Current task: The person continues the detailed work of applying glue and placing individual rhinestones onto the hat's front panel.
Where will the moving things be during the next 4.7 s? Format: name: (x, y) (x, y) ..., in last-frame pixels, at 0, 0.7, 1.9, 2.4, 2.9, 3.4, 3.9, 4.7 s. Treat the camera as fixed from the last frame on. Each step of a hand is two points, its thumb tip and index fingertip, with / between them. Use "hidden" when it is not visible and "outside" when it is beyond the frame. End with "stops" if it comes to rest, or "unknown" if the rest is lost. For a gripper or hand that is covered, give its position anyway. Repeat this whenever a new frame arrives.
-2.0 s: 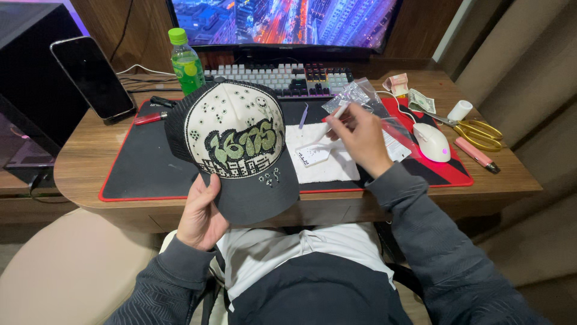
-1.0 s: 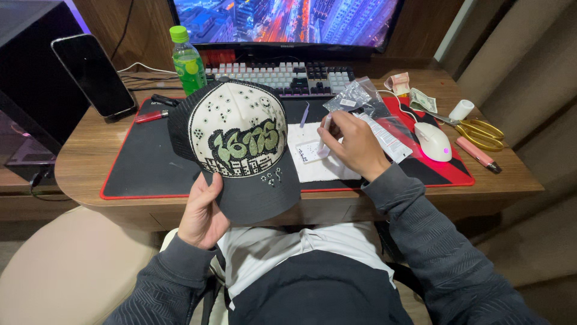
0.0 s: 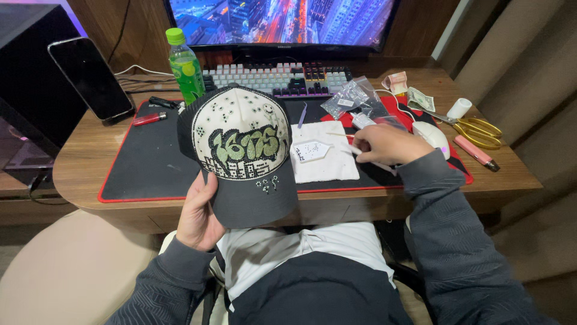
black and white rhinestone cap: (240, 154) (245, 158) (265, 173) (276, 184) (280, 192) stops
B-7000 glue tube: (368, 125) (378, 108) (437, 99) (431, 111) (428, 109) (432, 110) (423, 112) (419, 112)
left hand: (212, 172)/(222, 155) (216, 174)/(226, 155) (232, 193)/(242, 162) (241, 200)/(253, 170) (245, 208)/(258, 176) stops
right hand: (358, 159)/(359, 152) (378, 122)/(379, 90) (436, 102)/(390, 104) (376, 115)/(364, 95) (355, 127)/(350, 121) (355, 132)/(349, 126) (350, 136)/(342, 130) (347, 133)/(345, 131)

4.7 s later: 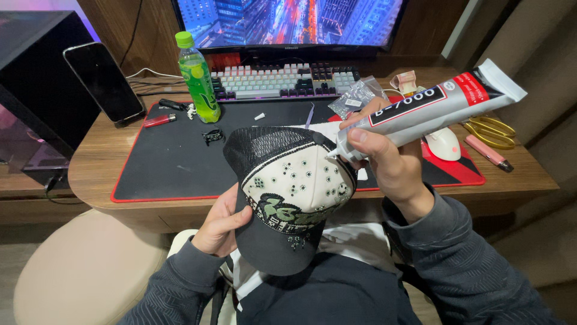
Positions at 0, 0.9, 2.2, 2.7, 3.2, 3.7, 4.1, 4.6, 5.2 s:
black and white rhinestone cap: (289, 194) (289, 195) (289, 196) (289, 195) (270, 178) (221, 155) (233, 157) (235, 160) (240, 162)
B-7000 glue tube: (428, 110) (425, 109) (424, 108) (426, 111) (501, 75) (389, 94) (383, 104) (373, 127) (377, 128)
left hand: (253, 210)/(267, 178) (253, 210)/(266, 179) (253, 211)/(267, 176) (253, 204)/(267, 178) (236, 196)/(243, 163) (195, 181)/(200, 152) (205, 180)/(211, 154) (206, 181)/(214, 155) (211, 181)/(218, 156)
right hand: (355, 132)/(353, 131) (352, 133)/(352, 132) (352, 132)/(357, 133) (349, 132)/(346, 126) (486, 48)/(439, 83) (393, 114)/(407, 51) (376, 118)/(378, 93) (359, 113)/(358, 106) (365, 163)/(365, 156)

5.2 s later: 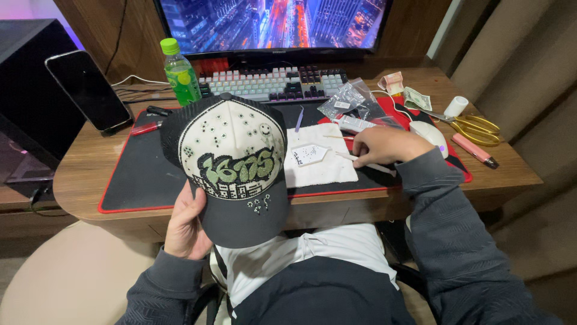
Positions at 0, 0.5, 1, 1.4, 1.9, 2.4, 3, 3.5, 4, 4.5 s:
black and white rhinestone cap: (231, 168) (232, 170) (252, 180) (271, 203) stops
cotton swab: (340, 137) (336, 138) (343, 104) (315, 137) (309, 150) (305, 154) stops
left hand: (201, 188)/(208, 163) (203, 189)/(210, 164) (216, 196)/(227, 170) (227, 213)/(241, 183) stops
right hand: (356, 164)/(356, 157) (343, 137)/(342, 135) (349, 99)/(342, 96) (322, 141)/(320, 129) (316, 148)/(319, 145) (313, 152)/(316, 148) stops

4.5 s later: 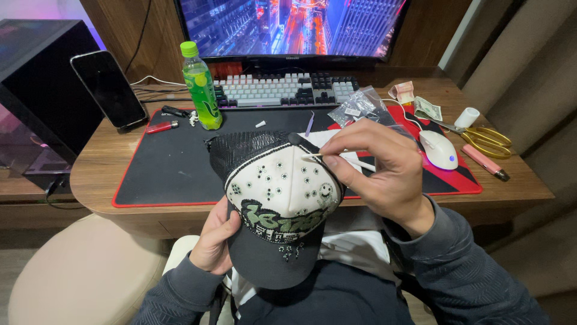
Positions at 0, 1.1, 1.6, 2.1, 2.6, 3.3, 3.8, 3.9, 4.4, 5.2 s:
black and white rhinestone cap: (277, 205) (278, 205) (277, 206) (276, 205) (277, 206) (284, 219) (272, 215) (257, 207) (242, 188) (244, 188)
white rhinestone picker pen: (365, 165) (365, 165) (365, 165) (365, 165) (365, 165) (365, 165) (365, 165) (365, 165) (375, 166) (341, 120)
cotton swab: (319, 155) (318, 158) (320, 157) (321, 158) (319, 159) (357, 116) (345, 125) (350, 128) (355, 149) (355, 149)
left hand: (239, 214)/(251, 182) (239, 215)/(252, 182) (238, 214)/(251, 183) (238, 215)/(251, 184) (238, 216)/(252, 185) (237, 222)/(257, 192) (222, 215)/(244, 190) (207, 205)/(222, 185) (201, 196)/(211, 178) (204, 196)/(212, 176)
right hand: (326, 154)/(328, 152) (324, 156)/(326, 155) (326, 154)/(328, 154) (326, 156)/(328, 155) (325, 157)/(326, 156) (355, 119)/(355, 115) (336, 127)/(336, 129) (340, 134)/(341, 128) (363, 173)/(365, 163) (317, 135)/(319, 145)

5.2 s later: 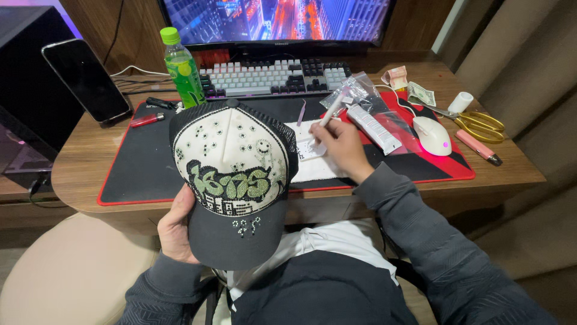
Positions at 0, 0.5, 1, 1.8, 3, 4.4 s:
black and white rhinestone cap: (234, 182) (234, 183) (235, 183) (266, 205) stops
white rhinestone picker pen: (331, 111) (314, 125) (312, 124) (384, 117) (359, 125) hidden
left hand: (193, 192)/(200, 171) (194, 192)/(203, 171) (194, 193)/(204, 170) (225, 208)/(238, 175) (223, 209)/(239, 181) (223, 209)/(238, 181)
right hand: (308, 125)/(310, 135) (301, 142)/(306, 147) (300, 144)/(306, 150) (324, 139)/(316, 146) (312, 141)/(309, 153) (327, 128)/(320, 137)

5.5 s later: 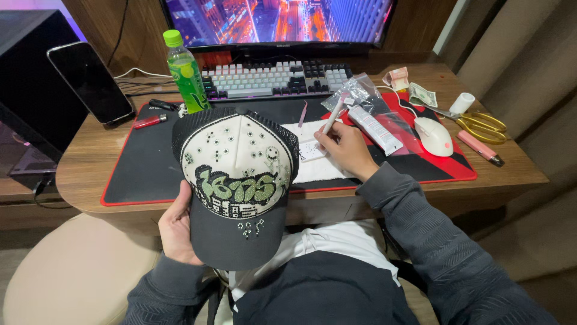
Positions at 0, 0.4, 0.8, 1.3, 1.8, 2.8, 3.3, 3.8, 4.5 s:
black and white rhinestone cap: (236, 185) (238, 186) (243, 190) (262, 205) (262, 207) (262, 207) (262, 207) (248, 197) (238, 189)
white rhinestone picker pen: (333, 117) (332, 117) (347, 103) (365, 113) (358, 118) (355, 119) (356, 118) (355, 91) (334, 114)
left hand: (184, 185)/(202, 173) (187, 185)/(204, 174) (194, 187)/(213, 177) (211, 197)/(226, 181) (209, 201)/(221, 185) (209, 201)/(222, 183) (210, 200)/(223, 183) (194, 191)/(209, 177) (189, 186)/(205, 172)
right hand: (317, 137)/(317, 138) (315, 138)/(316, 140) (324, 118)/(321, 120) (320, 141)/(315, 148) (313, 144)/(310, 149) (309, 145)/(307, 154) (312, 143)/(309, 152) (328, 106)/(327, 110) (316, 132)/(317, 134)

